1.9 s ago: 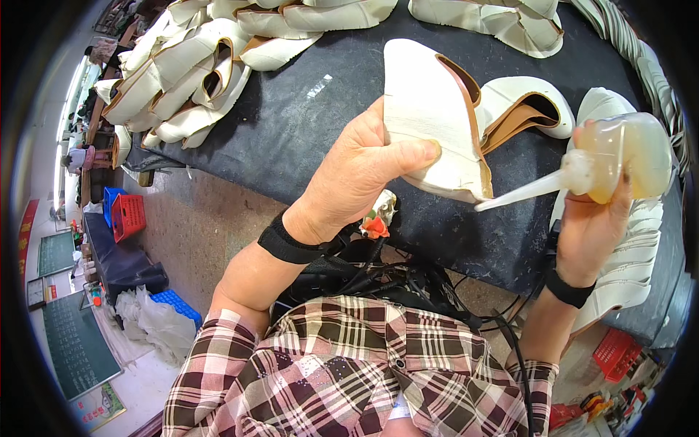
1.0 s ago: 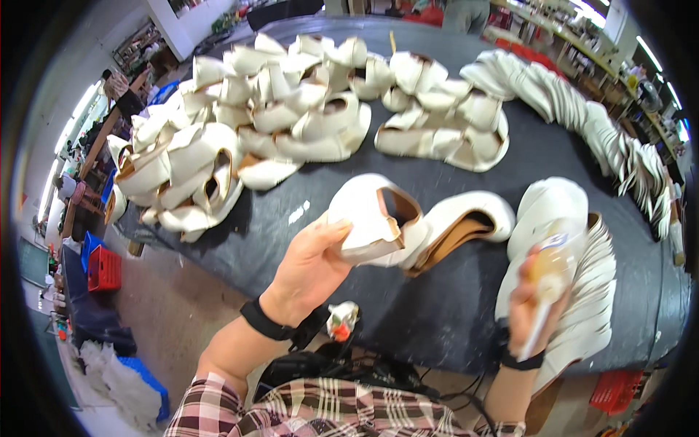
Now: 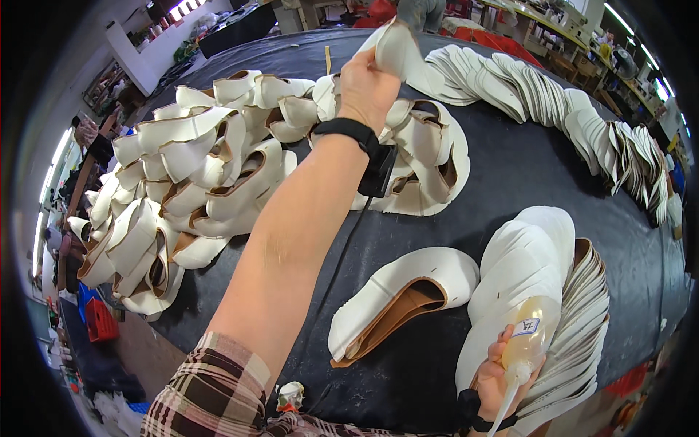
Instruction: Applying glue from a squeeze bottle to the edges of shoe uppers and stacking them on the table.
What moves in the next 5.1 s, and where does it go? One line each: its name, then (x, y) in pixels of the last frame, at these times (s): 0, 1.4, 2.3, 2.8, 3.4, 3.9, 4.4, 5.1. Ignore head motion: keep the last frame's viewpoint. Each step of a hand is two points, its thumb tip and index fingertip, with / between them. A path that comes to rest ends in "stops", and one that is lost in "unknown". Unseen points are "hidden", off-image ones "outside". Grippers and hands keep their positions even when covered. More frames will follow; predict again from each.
translucent glue squeeze bottle: (526, 341) (540, 369) (521, 400) (514, 380) (528, 398) (527, 409) (512, 383) (476, 375)
white shoe upper with tan lining: (399, 286) (399, 286) (399, 286) (399, 286) (399, 286) (399, 286) (373, 283) (336, 307)
crumpled white, yellow and orange wad: (291, 397) (291, 397) (272, 393) (264, 391) (263, 406) (403, 368) stops
left hand: (374, 44)/(390, 32) (279, 370)/(290, 357) (238, 362)/(241, 363) (257, 384)/(266, 384) (269, 410)/(259, 384) (319, 348)/(333, 343) (319, 343)/(336, 344) (278, 340)/(277, 331)
right hand: (545, 351)/(512, 326) (545, 392)/(531, 350) (524, 414)/(518, 381) (516, 391)/(500, 358) (532, 416)/(528, 380) (530, 432)/(526, 393) (522, 408)/(510, 367) (492, 387)/(467, 361)

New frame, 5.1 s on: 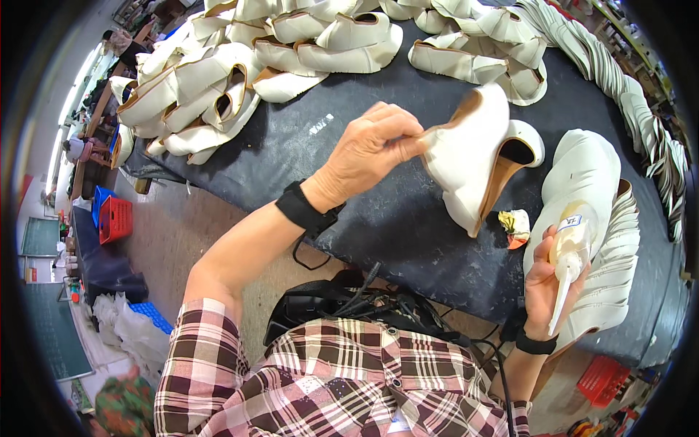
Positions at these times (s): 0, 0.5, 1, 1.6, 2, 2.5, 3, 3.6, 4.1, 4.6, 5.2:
translucent glue squeeze bottle: (573, 240) (472, 211) (546, 213) (552, 163) (554, 144) (538, 146) (538, 141) (533, 152) (531, 149) (558, 161) (567, 166)
white shoe upper with tan lining: (467, 142) (392, 163) (360, 179) (385, 204) (385, 202) (386, 200) (386, 201) (386, 202) (388, 194) (378, 176) outside
left hand: (425, 147)/(422, 139) (380, 188)/(391, 173) (347, 212)/(362, 200) (382, 223)/(400, 213) (386, 221)/(401, 206) (390, 223)/(401, 209) unknown
right hand: (587, 254)/(566, 226) (495, 219)/(459, 203) (557, 226)/(545, 188) (558, 168)/(556, 143) (561, 150)/(553, 126) (543, 150)/(536, 128) (543, 147)/(534, 127) (543, 160)/(533, 139) (539, 156)/(531, 137) (575, 171)/(548, 148) (580, 173)/(557, 154)

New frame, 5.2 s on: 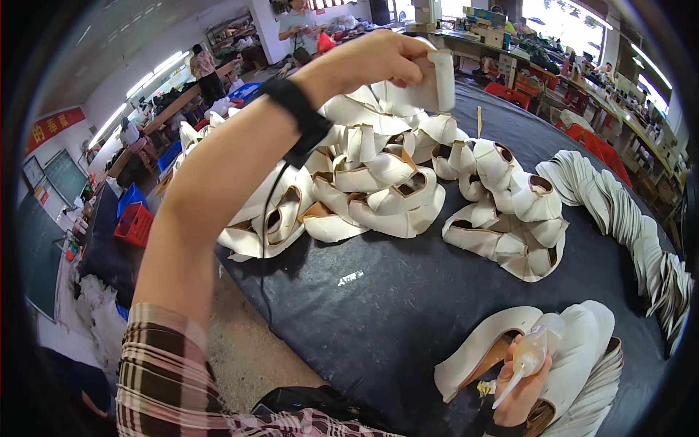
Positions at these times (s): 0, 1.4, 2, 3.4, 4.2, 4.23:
translucent glue squeeze bottle: (537, 345) (540, 357) (537, 407) (474, 365) (439, 349) (438, 348)
white shoe upper with tan lining: (481, 347) (481, 347) (495, 343) (410, 370) (389, 315) (388, 315)
left hand: (419, 79)/(429, 75) (415, 114)/(419, 112) (442, 397)/(465, 397) (425, 398)/(440, 380) (378, 370)/(376, 350) (377, 368)/(374, 342)
right hand: (548, 351)/(532, 335) (550, 361)/(537, 344) (545, 416)/(539, 392) (489, 370)/(452, 360) (457, 352)/(424, 348) (457, 350)/(424, 346)

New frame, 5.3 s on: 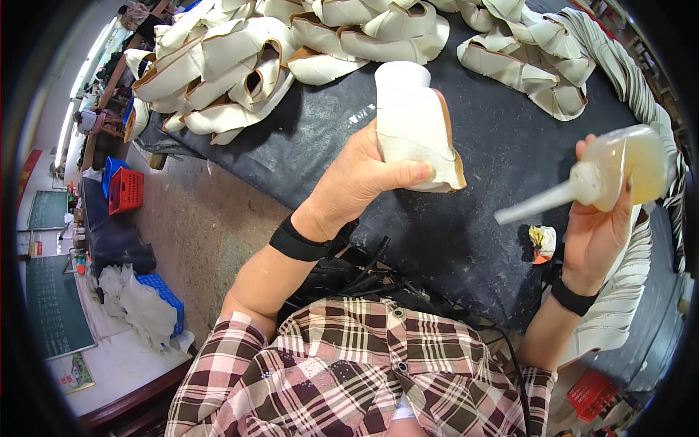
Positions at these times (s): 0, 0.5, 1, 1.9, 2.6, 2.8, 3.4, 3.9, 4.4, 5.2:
translucent glue squeeze bottle: (619, 169) (598, 140) (606, 142) (598, 147) (601, 149) (605, 151) (580, 160) (537, 158) (473, 167) (474, 219)
white shoe upper with tan lining: (417, 129) (435, 128) (441, 128) (440, 130) (449, 137) (450, 136) (415, 134) (253, 76) (121, 9) outside
left hand: (430, 169)/(432, 128) (453, 168)/(457, 122) (462, 160)/(464, 112) (463, 161)/(464, 109) (469, 168)/(474, 118) (473, 162)/(476, 114) (395, 144)/(418, 99) (95, 125)/(145, 53) unknown
right hand: (623, 181)/(607, 144) (607, 151)/(599, 124) (611, 152)/(602, 127) (610, 157)/(594, 127) (611, 161)/(597, 131) (613, 161)/(596, 130) (591, 172)/(561, 144) (556, 162)/(527, 147) (471, 155)/(456, 149) (489, 219)/(469, 211)

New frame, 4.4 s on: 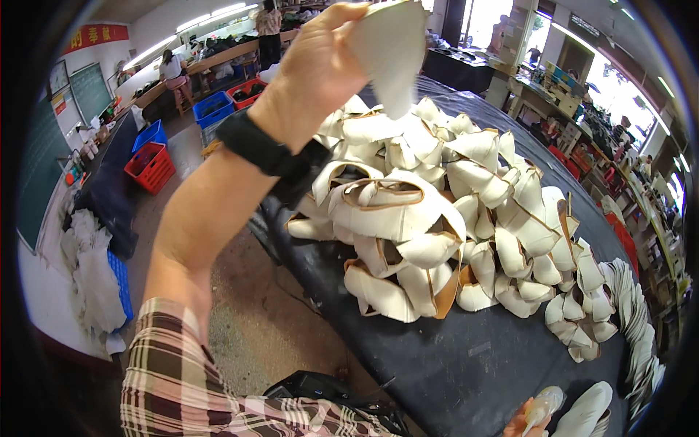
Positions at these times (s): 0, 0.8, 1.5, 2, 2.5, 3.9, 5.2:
translucent glue squeeze bottle: (543, 408) (530, 431) outside hidden hidden hidden outside
white shoe upper with tan lining: (391, 52) (425, 117) (425, 117) hidden hidden hidden hidden
nested stack of white shoe uppers: (584, 413) (584, 413) (584, 413) (584, 413) outside (583, 424) (584, 431)
left hand: (358, 1)/(394, 1) (378, 86)/(378, 99) (330, 377)/(362, 363) outside outside/(560, 423) (572, 413)/(571, 396) (469, 419)/(493, 418)
right hand: (546, 403)/(537, 395) (539, 432)/(529, 427) outside unknown

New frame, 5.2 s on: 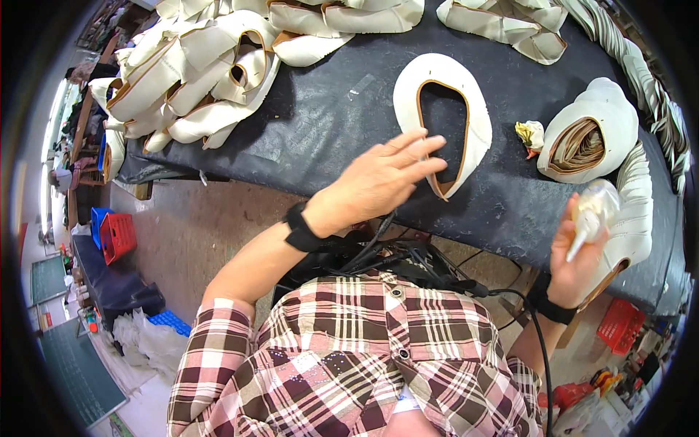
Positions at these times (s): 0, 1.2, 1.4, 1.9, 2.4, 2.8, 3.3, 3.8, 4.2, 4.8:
translucent glue squeeze bottle: (594, 211) (495, 148) (565, 131) (589, 108) (580, 106) (583, 108) (602, 115) (587, 114) (559, 110) (543, 82)
white shoe upper with tan lining: (442, 120) (421, 113) (415, 126) (428, 128) (423, 123) (422, 120) (426, 120) (433, 120) (423, 110) (199, 26)
left hand: (408, 180)/(436, 161) (444, 154)/(439, 119) (438, 165)/(430, 131) (459, 176)/(449, 136) (450, 162)/(437, 117) (452, 158)/(437, 111) (454, 157)/(438, 109) (462, 158)/(449, 115) (450, 141)/(441, 104) (71, 76)/(125, 13)
right hand: (606, 224)/(591, 197) (519, 151)/(476, 149) (580, 138)/(547, 111) (597, 116)/(583, 94) (587, 113)/(571, 89) (592, 117)/(575, 91) (608, 126)/(589, 94) (595, 122)/(581, 95) (583, 121)/(563, 95) (558, 87)/(520, 71)

